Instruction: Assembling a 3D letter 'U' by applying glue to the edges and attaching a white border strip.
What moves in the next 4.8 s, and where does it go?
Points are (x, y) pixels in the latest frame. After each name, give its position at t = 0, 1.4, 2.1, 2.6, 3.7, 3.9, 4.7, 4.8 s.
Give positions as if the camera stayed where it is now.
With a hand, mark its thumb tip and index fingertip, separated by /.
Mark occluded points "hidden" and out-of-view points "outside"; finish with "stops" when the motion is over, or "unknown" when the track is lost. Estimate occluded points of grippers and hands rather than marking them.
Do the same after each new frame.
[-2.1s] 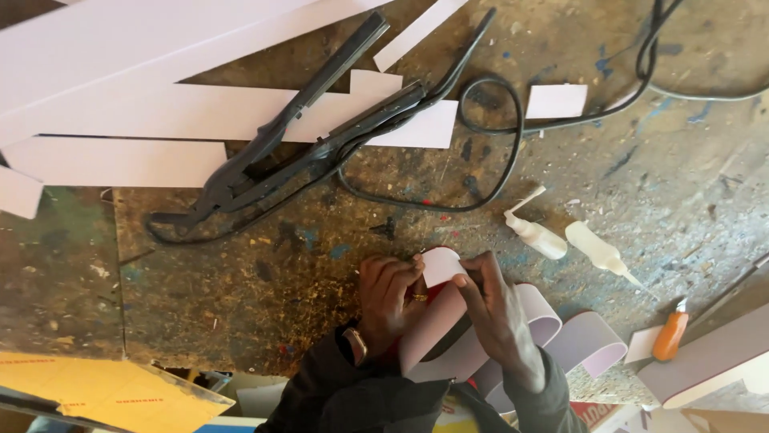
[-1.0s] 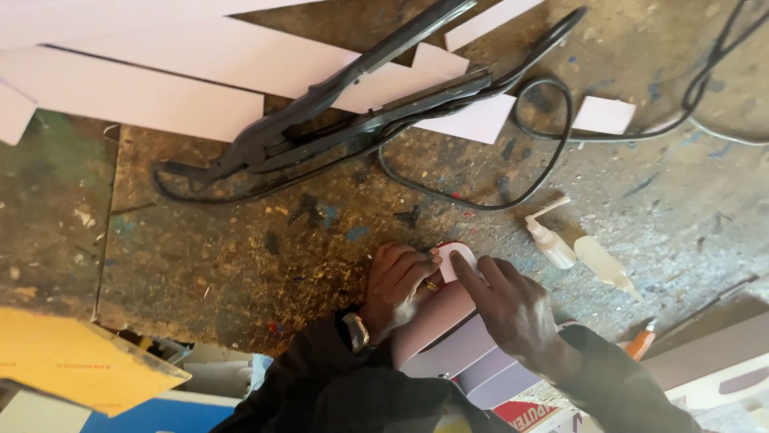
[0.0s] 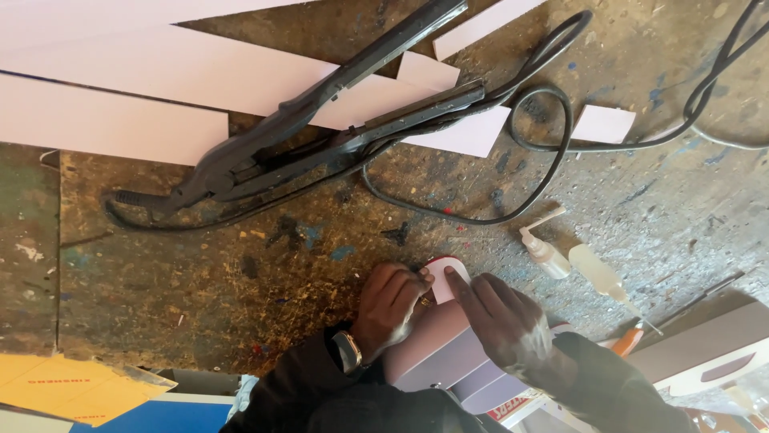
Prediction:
red 3D letter with white border: (459, 361) (461, 349) (462, 370) (464, 378) (494, 406) (487, 406) (453, 358) (456, 369)
left hand: (432, 279)/(426, 291) (431, 280)/(429, 288) (402, 274)/(397, 245) (442, 315)/(434, 295) (390, 273)/(457, 262) (395, 308)/(472, 288) (376, 333)/(347, 339) (379, 337)/(338, 373)
right hand: (468, 297)/(452, 272) (465, 286)/(452, 273) (465, 294)/(456, 275) (463, 299)/(451, 277) (509, 361)/(505, 346) (513, 403)/(503, 407) (507, 349)/(501, 341) (510, 354)/(501, 347)

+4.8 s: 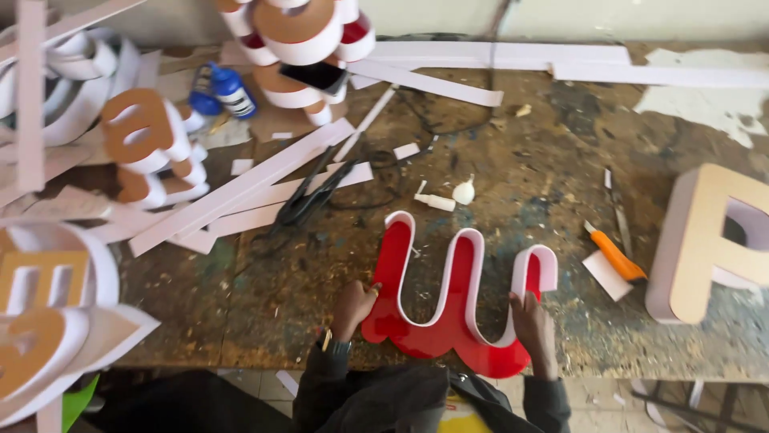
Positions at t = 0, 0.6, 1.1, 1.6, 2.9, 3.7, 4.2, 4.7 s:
red 3D letter with white border: (457, 301) (409, 281) (397, 263) stops
long white border strip: (667, 76) (667, 76) (667, 76) (667, 76) hidden (708, 198) (753, 243) (763, 269)
left hand: (382, 284)/(361, 304) (339, 267)/(331, 277) (377, 281)/(392, 262) (469, 238)/(470, 207) (535, 250)/(535, 244) (532, 270)/(544, 247) (468, 325)/(503, 313) (507, 407)/(518, 360)
right hand: (513, 294)/(520, 307) (449, 308)/(452, 312) (415, 300)/(385, 283) (490, 284)/(437, 263) unknown

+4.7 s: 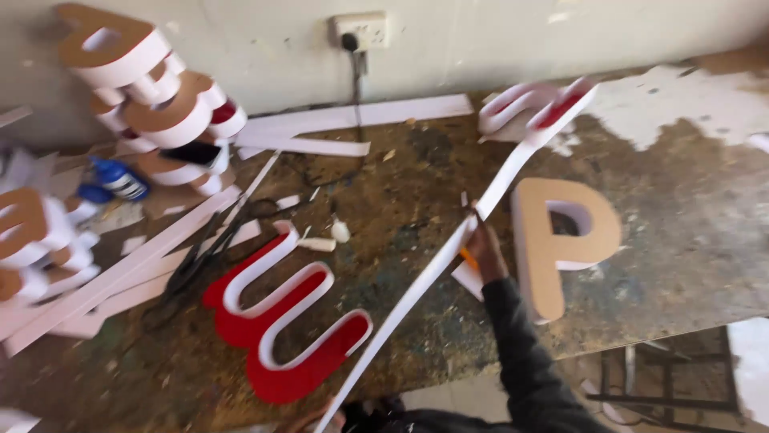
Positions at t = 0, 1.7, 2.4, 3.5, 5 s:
red 3D letter with white border: (279, 308) (279, 308) (279, 308) (270, 332) (274, 336)
long white border strip: (447, 255) (370, 324) (114, 338) outside (2, 399)
right hand: (472, 206)/(467, 222) (424, 293)/(398, 265) outside/(224, 381) (331, 369)/(335, 380) (279, 334)/(260, 314)

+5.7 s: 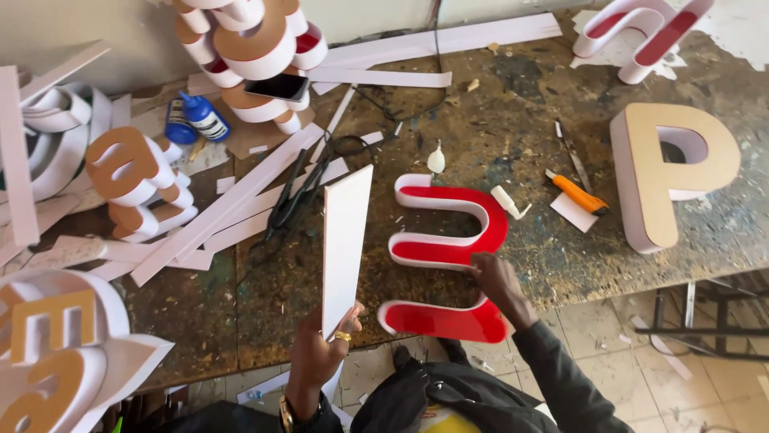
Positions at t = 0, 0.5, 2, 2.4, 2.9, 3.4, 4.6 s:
red 3D letter with white border: (447, 253) (399, 235) (395, 228) stops
long white border strip: (345, 250) (400, 284) (372, 306) (331, 312) (343, 269) (336, 300) (263, 334)
left hand: (350, 319)/(358, 308) (340, 334)/(367, 287) (389, 301)/(394, 300) (383, 302)/(400, 282) (390, 268)/(427, 258) (374, 296)/(385, 274) (430, 301)/(435, 278)
right hand: (465, 269)/(475, 273) (374, 246)/(380, 246) (514, 197)/(517, 206) (540, 206)/(531, 210) (565, 230)/(548, 226) (563, 233)/(549, 235) (464, 282)/(449, 288)

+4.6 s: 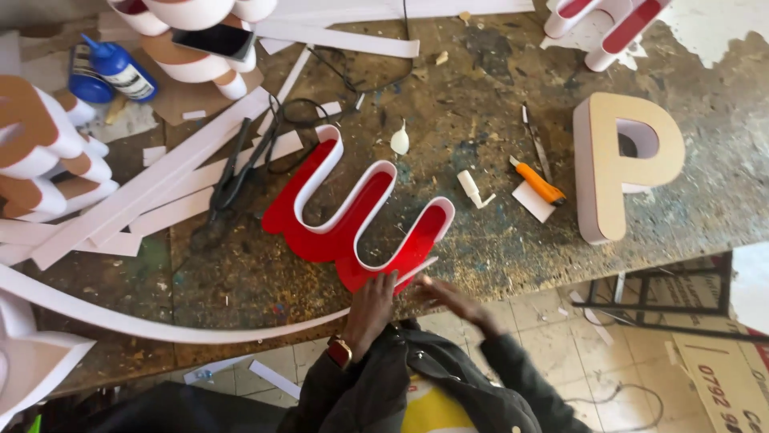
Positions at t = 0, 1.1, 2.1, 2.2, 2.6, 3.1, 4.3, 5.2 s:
red 3D letter with white border: (354, 216) (372, 183) (385, 175) (384, 175) (382, 178) (377, 179) (370, 182) (375, 178)
long white border strip: (204, 336) (244, 308) (278, 296) (275, 297) (277, 297) (276, 297) (258, 303) (271, 297)
left hand: (390, 295)/(396, 270) (410, 263)/(412, 252) (423, 245)/(419, 243) stops
right hand: (426, 277)/(410, 281) (441, 234)/(440, 195) (442, 227)/(443, 189) (443, 227)/(443, 189) (442, 227)/(442, 185) (444, 226)/(443, 183) (445, 228)/(445, 188) (456, 197)/(455, 200)

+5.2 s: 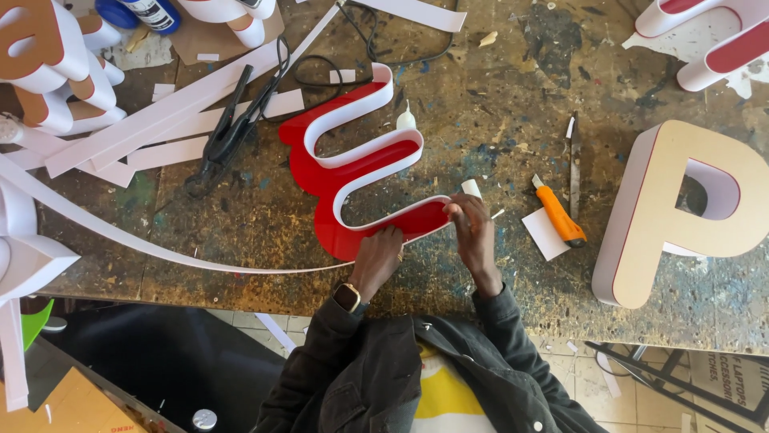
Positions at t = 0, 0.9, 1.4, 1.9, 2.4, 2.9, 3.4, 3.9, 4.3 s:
rounded glue squeeze bottle with long nozzle: (406, 120) (406, 120) (406, 120) (407, 122) (466, 197) (482, 237) (467, 242) stops
right hand: (440, 211)/(441, 214) (404, 245)/(410, 238) (433, 125)/(441, 119) (408, 113)/(410, 108) (459, 194)/(459, 197) (462, 232)/(473, 226) (454, 234)/(461, 230) stops

